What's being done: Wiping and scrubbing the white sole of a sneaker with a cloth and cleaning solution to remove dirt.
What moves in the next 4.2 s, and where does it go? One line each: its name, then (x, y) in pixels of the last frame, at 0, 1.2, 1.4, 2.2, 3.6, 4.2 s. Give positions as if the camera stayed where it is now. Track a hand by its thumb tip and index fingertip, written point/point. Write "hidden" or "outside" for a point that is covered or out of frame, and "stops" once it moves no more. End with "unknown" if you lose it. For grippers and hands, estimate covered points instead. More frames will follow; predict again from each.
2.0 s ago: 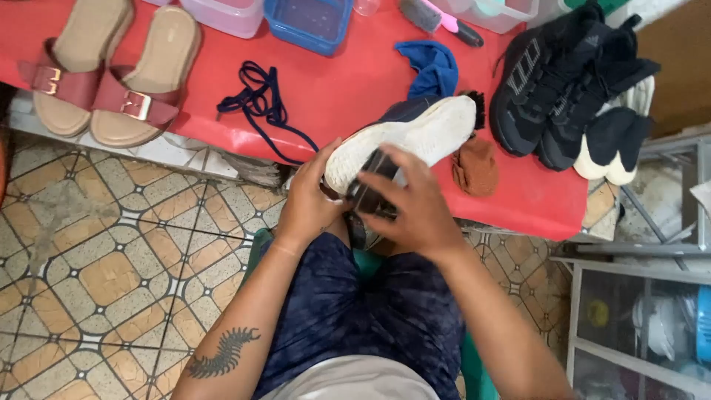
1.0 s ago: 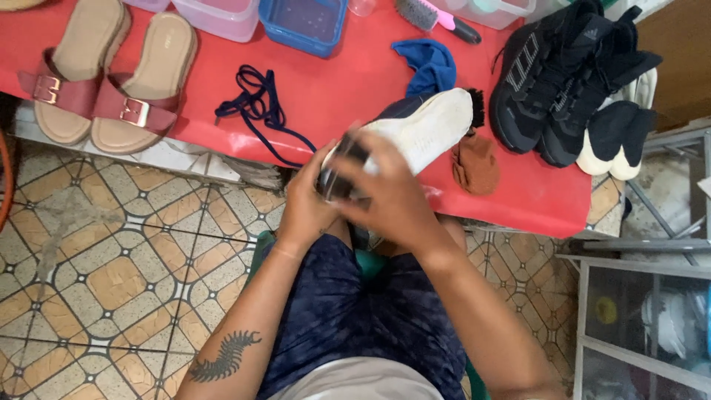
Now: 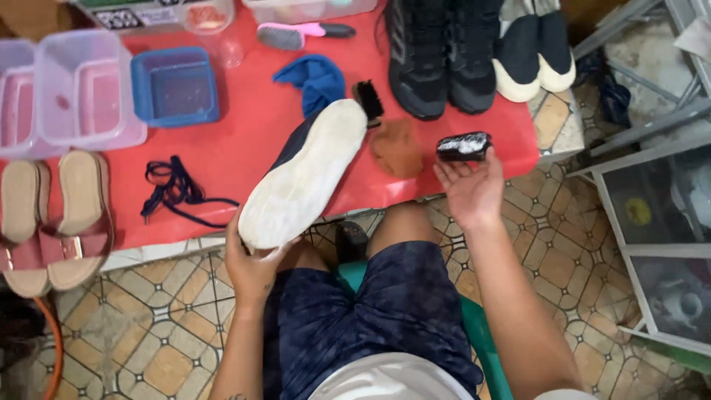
navy sneaker with white sole: (302, 174) (292, 190) (288, 190) (289, 197) (287, 192) (288, 188)
orange-brown cloth: (397, 149) (394, 146) (379, 142) (318, 110) (342, 134) (347, 139)
left hand: (299, 238)/(242, 205) (286, 252)/(233, 224) (282, 251)/(230, 224) (284, 256)/(224, 221) (289, 251)/(230, 209) (289, 249)/(229, 207)
right hand: (492, 146)/(473, 151) (404, 177)/(395, 148) (384, 150)/(372, 136) (323, 120)/(311, 105) (361, 129)/(350, 104) (360, 170)/(347, 134)

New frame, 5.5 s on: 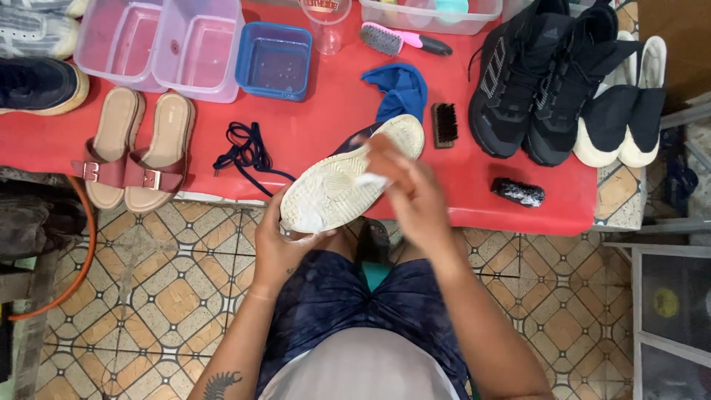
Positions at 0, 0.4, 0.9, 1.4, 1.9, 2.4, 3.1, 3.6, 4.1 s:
navy sneaker with white sole: (350, 179) (352, 178) (358, 166) (368, 159) (364, 162) (354, 173) (362, 166) (354, 173) (353, 173)
orange-brown cloth: (383, 162) (378, 162) (344, 188) (331, 170) (335, 190) (371, 181) (315, 195) (402, 171) (403, 157)
left hand: (333, 233)/(288, 183) (338, 231)/(294, 179) (334, 231)/(290, 181) (339, 233)/(305, 174) (338, 228)/(306, 178) (348, 228)/(304, 172) (333, 224)/(297, 180) (343, 224)/(296, 172) (343, 224)/(297, 173)
right hand: (391, 183)/(388, 155) (388, 191)/(380, 164) (355, 209)/(351, 183) (345, 191)/(326, 170) (368, 199)/(340, 185) (381, 207)/(370, 179) (327, 220)/(318, 192) (414, 181)/(405, 157) (408, 162)/(398, 134)

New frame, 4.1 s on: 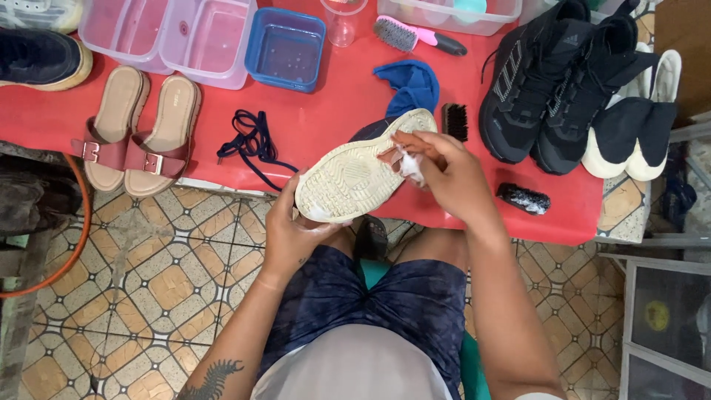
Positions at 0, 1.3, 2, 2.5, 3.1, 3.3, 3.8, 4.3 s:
navy sneaker with white sole: (363, 170) (363, 167) (373, 157) (364, 171) (363, 171) (362, 171) (354, 185) (387, 160)
orange-brown cloth: (414, 157) (393, 172) (353, 193) (393, 162) (426, 156) (387, 170) (371, 171) (327, 198)
left hand: (349, 221)/(306, 166) (354, 218)/(308, 162) (349, 217)/(314, 166) (354, 221)/(315, 161) (347, 225)/(306, 164) (348, 226)/(317, 163) (351, 229)/(327, 165) (343, 226)/(326, 196)
right hand: (419, 163)/(411, 133) (393, 191)/(391, 158) (346, 208)/(351, 179) (396, 183)/(386, 158) (419, 172)/(418, 143) (377, 193)/(385, 161) (371, 179)/(356, 159) (325, 225)/(314, 201)

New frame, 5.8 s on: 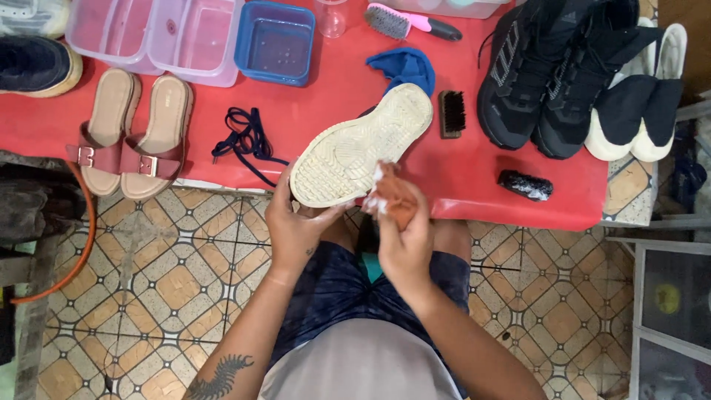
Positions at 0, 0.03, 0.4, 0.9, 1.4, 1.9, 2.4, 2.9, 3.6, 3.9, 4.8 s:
navy sneaker with white sole: (361, 148) (360, 148) (366, 153) (356, 158) (352, 165) (359, 167) (380, 159) (354, 167) (356, 169) (358, 171) (369, 175)
black scrub brush: (524, 184) (524, 184) (524, 184) (524, 184) (524, 184) (524, 184) (524, 184) (524, 184) (523, 193) (527, 173) (412, 165)
orange-brown cloth: (391, 197) (387, 198) (366, 216) (448, 142) (385, 140) (432, 110) (343, 183) (472, 166) (478, 171) stops
left hand: (351, 204)/(295, 160) (352, 205)/(296, 159) (343, 211)/(298, 161) (338, 217)/(290, 163) (334, 221)/(290, 165) (335, 224)/(297, 165) (336, 224)/(310, 171) (330, 224)/(285, 171) (336, 233)/(289, 184) (338, 232)/(292, 183) (351, 234)/(317, 190)
right hand: (377, 210)/(398, 181) (375, 213)/(395, 183) (352, 217)/(356, 189) (434, 147)/(443, 117) (378, 166)/(375, 139) (418, 120)/(416, 97) (338, 214)/(335, 183) (467, 175)/(478, 150) (517, 215)/(540, 197) (511, 183)/(537, 164) (391, 184)/(406, 150)

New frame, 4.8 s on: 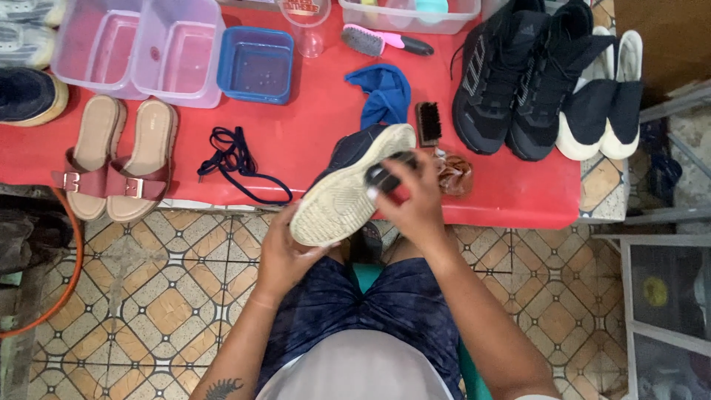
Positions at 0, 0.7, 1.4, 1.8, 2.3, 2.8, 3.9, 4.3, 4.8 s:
navy sneaker with white sole: (350, 186) (346, 185) (335, 183) (335, 182) (342, 183) (343, 169) (352, 182) (351, 170) (358, 164)
black scrub brush: (391, 173) (392, 159) (364, 173) (364, 172) (385, 157) (356, 184) (393, 160) (370, 181) (360, 192)
left hand: (336, 244)/(300, 203) (330, 243)/(289, 193) (330, 243)/(291, 192) (332, 244)/(293, 193) (333, 245)/(295, 193) (335, 244)/(301, 194) (345, 245)/(318, 192) stops
right hand: (372, 193)/(384, 160) (376, 181)/(390, 145) (351, 199)/(358, 160) (349, 201)/(357, 163) (365, 175)/(381, 147) (339, 207)/(349, 173) (372, 173)/(391, 146) (353, 196)/(365, 169) (341, 212)/(354, 179)

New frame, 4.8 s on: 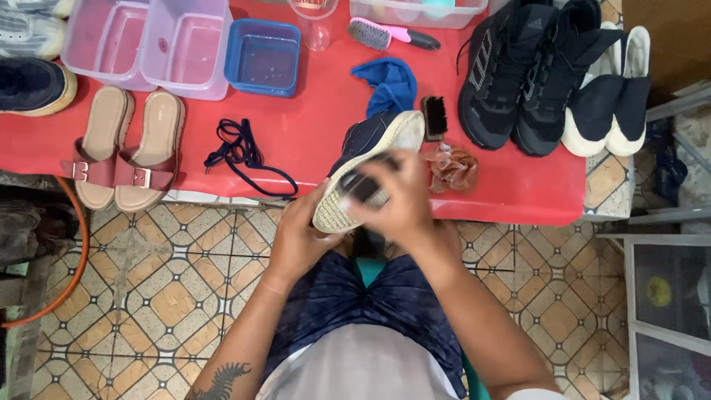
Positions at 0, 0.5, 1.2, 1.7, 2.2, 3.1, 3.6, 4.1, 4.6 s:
navy sneaker with white sole: (364, 156) (364, 152) (370, 153) (361, 175) (369, 179) (356, 184) (359, 179) (352, 178) (350, 172)
black scrub brush: (368, 181) (360, 184) (353, 192) (401, 169) (406, 178) (271, 65) (261, 56) (250, 23) (270, 35)
left hand: (348, 232)/(327, 177) (353, 232)/(331, 176) (351, 229)/(329, 176) (347, 235)/(322, 186) (345, 237)/(326, 193) (349, 236)/(315, 200) (346, 232)/(318, 194) (339, 229)/(309, 190) (337, 223)/(312, 184)
right hand: (347, 203)/(361, 170) (339, 207)/(351, 173) (334, 221)/(342, 184) (383, 190)/(397, 160) (387, 192)/(405, 166) (260, 82)/(271, 43) (248, 73)/(263, 39) (241, 43)/outside (262, 54)/(271, 11)

